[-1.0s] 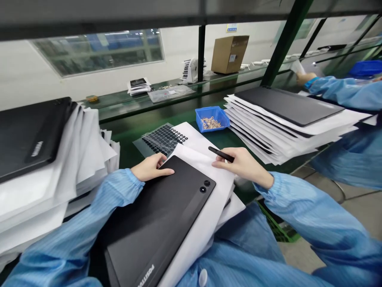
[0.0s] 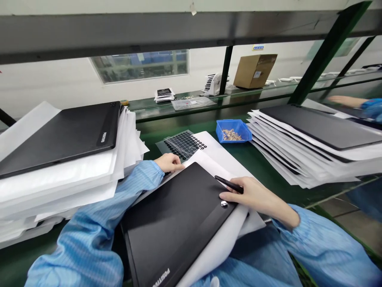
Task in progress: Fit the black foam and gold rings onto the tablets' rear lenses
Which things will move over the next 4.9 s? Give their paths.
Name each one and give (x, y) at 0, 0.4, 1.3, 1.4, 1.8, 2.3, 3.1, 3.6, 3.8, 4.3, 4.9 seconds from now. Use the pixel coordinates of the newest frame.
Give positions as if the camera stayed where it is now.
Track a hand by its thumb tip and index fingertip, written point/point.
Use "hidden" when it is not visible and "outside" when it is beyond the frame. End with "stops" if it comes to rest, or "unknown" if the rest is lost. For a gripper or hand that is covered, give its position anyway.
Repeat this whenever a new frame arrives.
black tweezers: (230, 185) (238, 165) (259, 169) (267, 166) outside (322, 118) (244, 161) (258, 169) (252, 187) (256, 189) (256, 189)
black tablet shell with white liner: (176, 225) (188, 213) (201, 168) (209, 160) (330, 104) (307, 123) stops
small gold ring: hidden hidden hidden hidden hidden hidden hidden (237, 183) (231, 202) stops
black lens ring: hidden hidden (237, 118) (235, 106) (308, 65) hidden hidden hidden hidden hidden hidden
left hand: (185, 167)/(178, 168) (189, 161)/(181, 165) (184, 135)/(172, 134) (187, 139)/(175, 136) (203, 163)/(193, 162) (202, 167)/(194, 166) (211, 193)/(218, 183) (212, 194)/(219, 184) (213, 200)/(224, 200) (212, 204)/(226, 209) (211, 202)/(226, 208)
right hand: (217, 193)/(236, 196) (226, 174)/(228, 176) (246, 170)/(240, 187) (244, 163)/(244, 166) (368, 90)/(349, 105) unknown

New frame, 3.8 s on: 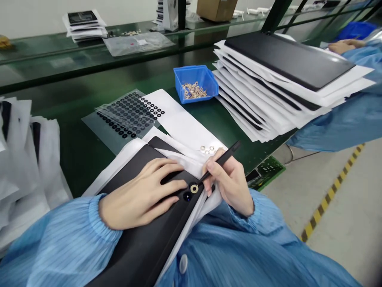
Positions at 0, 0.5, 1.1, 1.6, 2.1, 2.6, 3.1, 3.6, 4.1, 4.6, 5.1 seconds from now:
black tweezers: (218, 163) (222, 164) (223, 164) (223, 166) (238, 173) (239, 180) (275, 87) (198, 51) (120, 139) (120, 124) (125, 120)
small gold ring: (194, 189) (194, 186) (194, 186) (194, 185) (194, 186) (195, 184) (208, 125) hidden hidden hidden hidden
clear sheet of black rings: (124, 117) (124, 117) (124, 117) (124, 117) (124, 117) (124, 117) (124, 117) (127, 119) (125, 116) (118, 112) (120, 114)
left hand: (173, 191)/(187, 185) (171, 195)/(190, 195) (171, 194)/(189, 194) (170, 194)/(189, 193) (174, 194)/(194, 187) (176, 194)/(191, 184) (180, 196)/(187, 185) (107, 131)/(110, 129) (102, 128)/(97, 128) (94, 121)/(101, 125) (119, 124)/(125, 127)
right hand: (207, 162)/(211, 169) (209, 163)/(214, 171) (209, 164)/(213, 173) (207, 166)/(212, 173) (218, 174)/(220, 172) (214, 178)/(218, 180) (228, 95)/(228, 105) (192, 59)/(189, 57) (128, 146)/(129, 144) (120, 131)/(125, 131) (125, 127)/(131, 131)

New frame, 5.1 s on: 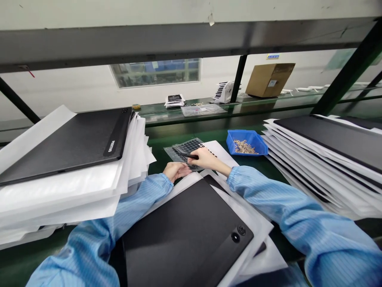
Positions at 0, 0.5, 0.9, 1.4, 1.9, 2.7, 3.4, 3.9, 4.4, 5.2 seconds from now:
black tweezers: (191, 156) (189, 158) (197, 154) (248, 200) (250, 212) (244, 212) (241, 200) (250, 198) (263, 196) hidden
black tablet shell with white liner: (184, 238) (184, 238) (184, 238) (184, 238) (184, 238) (184, 238) (182, 242) (197, 213) (210, 168) (355, 138)
black lens ring: hidden hidden hidden (240, 222) (241, 230) (241, 230) (242, 231) (238, 180) (234, 120) hidden
left hand: (186, 158)/(187, 160) (187, 161)/(188, 162) (187, 163)/(186, 163) (184, 171)/(176, 164) (185, 172)/(178, 166) (185, 171)/(179, 165) (197, 190)/(185, 183) (196, 182)/(193, 174) (192, 147)/(189, 150) (177, 162)/(174, 157)
right hand: (190, 161)/(192, 164) (190, 165)/(192, 168) (192, 161)/(192, 165) (241, 213)/(243, 219) (244, 227)/(248, 232) (241, 228)/(254, 230) (233, 204)/(239, 213) unknown

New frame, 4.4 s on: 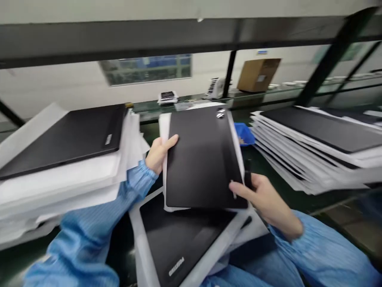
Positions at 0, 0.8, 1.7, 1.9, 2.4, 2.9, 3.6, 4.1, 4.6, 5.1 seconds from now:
black tweezers: (248, 175) hidden (208, 139) (254, 151) (264, 172) (265, 183) (262, 184) (262, 185) (279, 199) (281, 201)
black tablet shell with white liner: (203, 158) (326, 125) stops
left hand: (185, 138)/(183, 142) (173, 155)/(170, 151) (172, 159)/(170, 162) (190, 165)/(189, 167) (211, 201)/(222, 194) (221, 204)/(228, 199) (224, 205)/(234, 205) (224, 204)/(234, 205) (222, 203)/(238, 200) (224, 204)/(239, 201)

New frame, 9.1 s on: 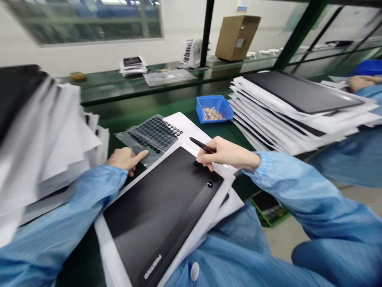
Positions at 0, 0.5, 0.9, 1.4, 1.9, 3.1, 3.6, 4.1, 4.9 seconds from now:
black tweezers: (203, 146) (223, 165) (221, 166) (220, 166) (224, 156) (227, 156) outside (355, 56) (247, 149)
black tablet shell with white liner: (162, 214) (162, 214) (162, 214) (162, 214) (164, 215) (155, 152) (298, 72) (303, 93) (304, 94)
black lens ring: (198, 163) (215, 180) (214, 181) (214, 181) (215, 180) (206, 93) outside hidden hidden
left hand: (150, 156)/(137, 165) (147, 155)/(135, 165) (147, 156)/(134, 165) (148, 155)/(135, 165) (169, 168)/(157, 165) (128, 123)/(127, 121) (163, 143)/(156, 147) (165, 150)/(156, 153) (219, 185)/(221, 173)
right hand: (196, 161)/(200, 165) (214, 176)/(218, 181) (216, 177)/(218, 181) (214, 178)/(223, 177) (213, 164)/(219, 168) (224, 134)/(209, 164) (350, 34)/(357, 43) (329, 59)/(346, 71) (235, 145)/(237, 151)

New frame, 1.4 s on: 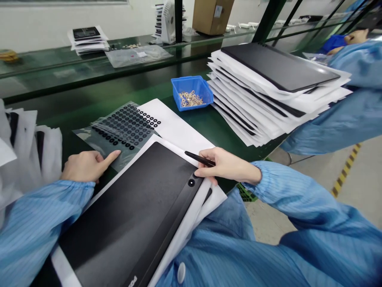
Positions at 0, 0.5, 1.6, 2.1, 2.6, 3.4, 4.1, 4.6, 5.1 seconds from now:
black tweezers: (200, 159) (204, 147) (203, 152) hidden (339, 16) (228, 137) (232, 146) (229, 169) (229, 168)
black tablet shell with white liner: (133, 217) (139, 228) (108, 159) (285, 30) (284, 66) stops
small gold ring: hidden hidden hidden hidden hidden hidden (209, 167) (204, 188) (204, 187)
black lens ring: (196, 175) (196, 174) (160, 65) outside hidden hidden hidden hidden hidden
left hand: (118, 155)/(100, 171) (143, 170)/(129, 167) (29, 126)/(52, 119) (117, 146)/(118, 149) (132, 151)/(125, 154) (201, 180)/(203, 165) (203, 175)/(204, 165) (178, 204)/(200, 201) (178, 202)/(201, 199)
right hand: (194, 173)/(204, 171) (193, 158)/(201, 161) (195, 126)/(185, 162) outside (313, 21)/(328, 37) (215, 134)/(218, 139) (222, 144)/(221, 153) (217, 164)/(218, 174) (215, 165)/(218, 175)

